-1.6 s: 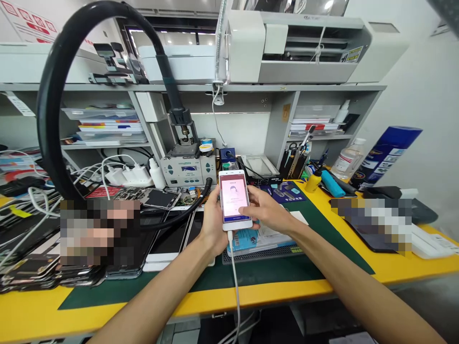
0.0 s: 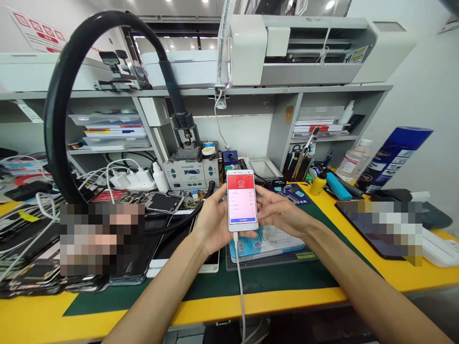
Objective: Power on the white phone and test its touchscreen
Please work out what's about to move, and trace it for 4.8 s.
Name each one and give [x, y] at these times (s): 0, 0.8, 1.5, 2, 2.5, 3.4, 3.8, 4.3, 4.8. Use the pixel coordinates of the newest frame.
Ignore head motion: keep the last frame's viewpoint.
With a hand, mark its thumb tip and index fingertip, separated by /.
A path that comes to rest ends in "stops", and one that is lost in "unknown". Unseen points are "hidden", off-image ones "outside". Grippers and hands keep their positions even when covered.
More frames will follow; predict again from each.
right hand: [256, 215]/[240, 184] [246, 211]/[238, 191] [248, 216]/[239, 191] [253, 218]/[239, 192] [252, 193]/[240, 191] [253, 193]/[240, 190] [254, 193]/[241, 190] [251, 206]/[240, 191] [247, 207]/[240, 193]

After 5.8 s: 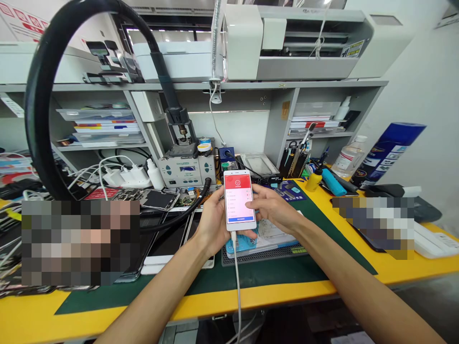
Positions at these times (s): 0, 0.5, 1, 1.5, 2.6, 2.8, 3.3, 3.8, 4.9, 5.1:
white smartphone: [240, 200] [239, 200] [239, 200] [240, 195] [249, 191] [240, 190] [241, 196] stops
left hand: [230, 187]/[252, 189] [229, 187]/[252, 189] [230, 187]/[252, 190] [233, 184]/[255, 191] [254, 202]/[250, 187] [234, 186]/[248, 182] [229, 186]/[248, 185] stops
right hand: [244, 203]/[236, 190] [246, 199]/[236, 188] [247, 193]/[236, 186] [255, 178]/[238, 186] [266, 174]/[241, 179] [266, 173]/[242, 180] [247, 194]/[239, 187] [249, 198]/[238, 187] [245, 201]/[239, 189] [245, 196]/[238, 188]

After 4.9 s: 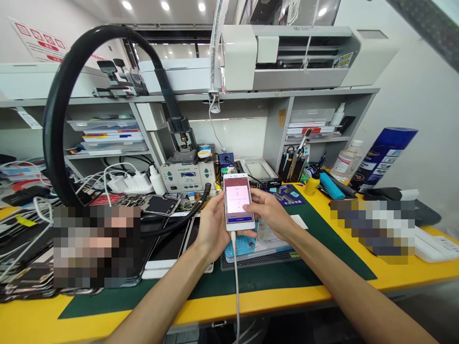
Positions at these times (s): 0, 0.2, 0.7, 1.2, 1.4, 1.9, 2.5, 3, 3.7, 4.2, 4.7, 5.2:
right hand: [242, 206]/[237, 194] [243, 201]/[236, 193] [243, 198]/[237, 193] [246, 197]/[238, 194] [247, 199]/[238, 193] [246, 199]/[236, 192] [248, 203]/[236, 192] [246, 207]/[236, 192] [242, 206]/[236, 195] [245, 200]/[237, 195] [248, 196]/[239, 196] [242, 209]/[237, 195]

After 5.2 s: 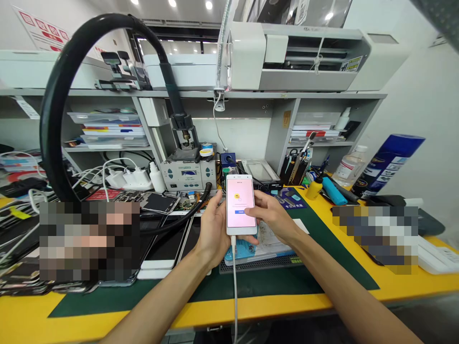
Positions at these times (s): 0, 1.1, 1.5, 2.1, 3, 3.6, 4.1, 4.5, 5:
white smartphone: [241, 204] [234, 199] [237, 210] [239, 214] stops
left hand: [225, 193]/[248, 192] [221, 190]/[243, 190] [230, 196]/[248, 197] [229, 197]/[246, 200] stops
right hand: [245, 211]/[239, 197] [256, 190]/[249, 177] [254, 216]/[244, 201] [250, 224]/[238, 210] [253, 217]/[241, 208] [254, 223]/[242, 217] [252, 226]/[239, 215] [250, 224]/[238, 211] [252, 216]/[238, 204]

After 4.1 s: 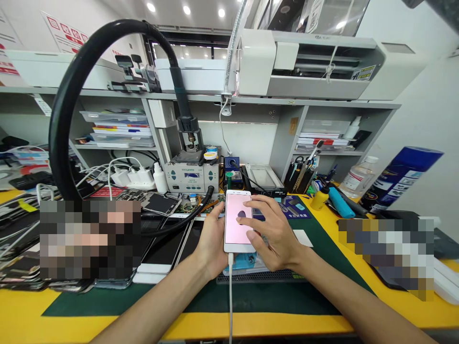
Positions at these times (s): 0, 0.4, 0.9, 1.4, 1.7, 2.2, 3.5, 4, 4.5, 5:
white smartphone: [240, 221] [240, 221] [240, 221] [240, 221] [240, 220] [242, 223] [247, 229] [246, 227] [246, 228] [249, 231]
left hand: [230, 203]/[248, 208] [229, 203]/[249, 209] [229, 203]/[249, 208] [229, 202]/[250, 207] [226, 201]/[250, 206] [226, 202]/[250, 204] [231, 205]/[259, 209] stops
right hand: [252, 235]/[240, 223] [251, 233]/[239, 218] [253, 225]/[240, 211] [257, 221]/[243, 210] [260, 222]/[245, 209] [266, 230]/[250, 212] [264, 223]/[251, 206] [263, 226]/[249, 207] [260, 226]/[247, 208] [253, 232]/[242, 207]

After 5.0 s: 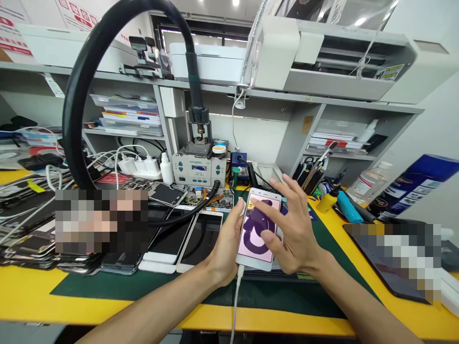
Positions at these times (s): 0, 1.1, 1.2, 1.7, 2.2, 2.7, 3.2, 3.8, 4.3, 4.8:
left hand: [245, 200]/[268, 204] [243, 200]/[273, 212] [243, 200]/[273, 216] [243, 199]/[269, 208] [240, 199]/[271, 211] [240, 199]/[266, 208] stops
right hand: [264, 230]/[254, 203] [281, 222]/[267, 216] [286, 217]/[271, 211] [269, 245]/[255, 238] [282, 221]/[270, 217] [275, 237]/[260, 233] [274, 235]/[260, 232] [279, 221]/[268, 217] [275, 248]/[260, 246] [274, 239]/[260, 235]

